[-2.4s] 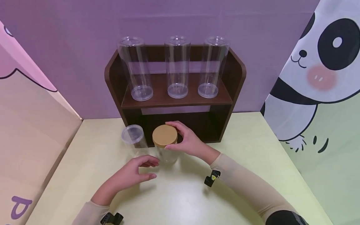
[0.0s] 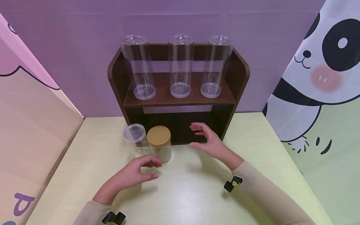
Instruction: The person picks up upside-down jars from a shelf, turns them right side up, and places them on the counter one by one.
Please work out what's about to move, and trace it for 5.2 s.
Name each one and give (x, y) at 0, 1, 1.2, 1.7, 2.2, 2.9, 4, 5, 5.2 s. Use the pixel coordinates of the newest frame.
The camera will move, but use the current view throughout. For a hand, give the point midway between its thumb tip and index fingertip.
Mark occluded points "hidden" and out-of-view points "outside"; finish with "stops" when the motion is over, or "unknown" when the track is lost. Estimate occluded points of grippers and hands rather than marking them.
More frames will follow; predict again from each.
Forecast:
tall clear plastic jar: (139, 68) (139, 68) (139, 68) (139, 68) (139, 68) (139, 68) (141, 67) (152, 84) (160, 93)
left hand: (156, 168) (157, 167) (157, 167) (158, 167) (156, 150) (139, 94) (138, 79) (148, 97) (154, 106)
right hand: (185, 134) (226, 118) (225, 114) stops

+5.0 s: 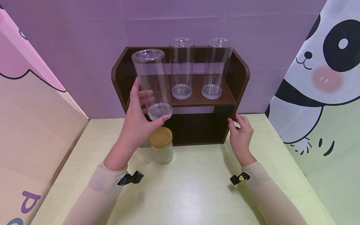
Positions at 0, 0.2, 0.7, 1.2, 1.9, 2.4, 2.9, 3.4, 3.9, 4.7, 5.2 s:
tall clear plastic jar: (154, 86) (162, 95) (178, 116) (186, 130) (189, 142) (192, 146) (191, 147) (192, 147) (195, 144) (200, 138) (193, 134)
left hand: (150, 99) (156, 107) (170, 127) (177, 138) (182, 149) (184, 152) (184, 153) (185, 155) (186, 156) (179, 150) (166, 138)
right hand: (224, 116) (224, 115) (223, 116) (224, 116) (227, 115) (200, 125) (186, 131) (186, 131) (192, 129) (211, 125) (209, 128)

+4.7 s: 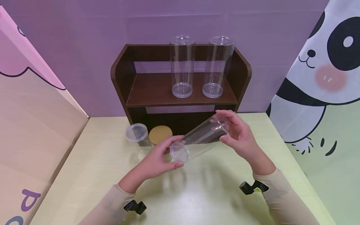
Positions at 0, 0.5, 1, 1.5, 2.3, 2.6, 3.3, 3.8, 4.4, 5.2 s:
tall clear plastic jar: (200, 137) (194, 133) (190, 133) (189, 133) (187, 134) (188, 137) (190, 141) (190, 145) (190, 144) (186, 139)
left hand: (179, 149) (167, 138) (160, 133) (159, 130) (172, 121) (179, 121) (188, 127) (189, 132) (180, 129) (148, 124)
right hand: (212, 124) (210, 128) (207, 132) (205, 136) (194, 148) (190, 151) (185, 151) (188, 144) (187, 143) (183, 138)

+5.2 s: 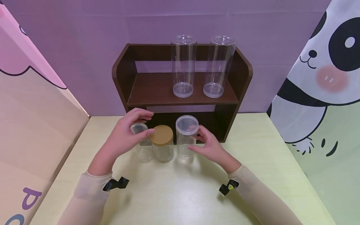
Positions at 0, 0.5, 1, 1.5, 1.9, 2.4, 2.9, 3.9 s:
left hand: (149, 124) (138, 123) (136, 122) (136, 122) (135, 122) (135, 122) (130, 118) (120, 92)

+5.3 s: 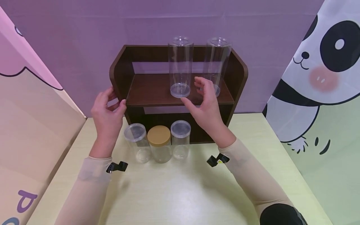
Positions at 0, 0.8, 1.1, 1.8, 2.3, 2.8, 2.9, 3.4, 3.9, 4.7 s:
tall clear plastic jar: (181, 67) (181, 67) (181, 67) (179, 71) (182, 76) (186, 87) (186, 91) (186, 109) (184, 125) (184, 139)
right hand: (183, 91) (177, 73) (177, 73) (175, 77) (178, 83) (182, 95) (182, 98) (183, 116) (181, 130) (180, 144)

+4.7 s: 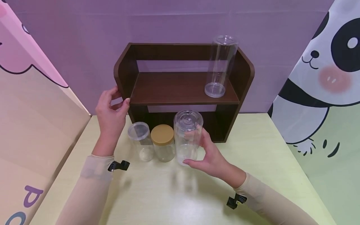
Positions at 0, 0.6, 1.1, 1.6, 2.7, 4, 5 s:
tall clear plastic jar: (187, 138) (182, 145) (179, 146) (176, 144) (180, 140) (188, 142) (190, 149)
left hand: (122, 93) (165, 119) (178, 132) (171, 128) (150, 139) (174, 159) (186, 160)
right hand: (183, 144) (178, 150) (175, 152) (178, 156) (198, 138) (191, 126) (184, 135)

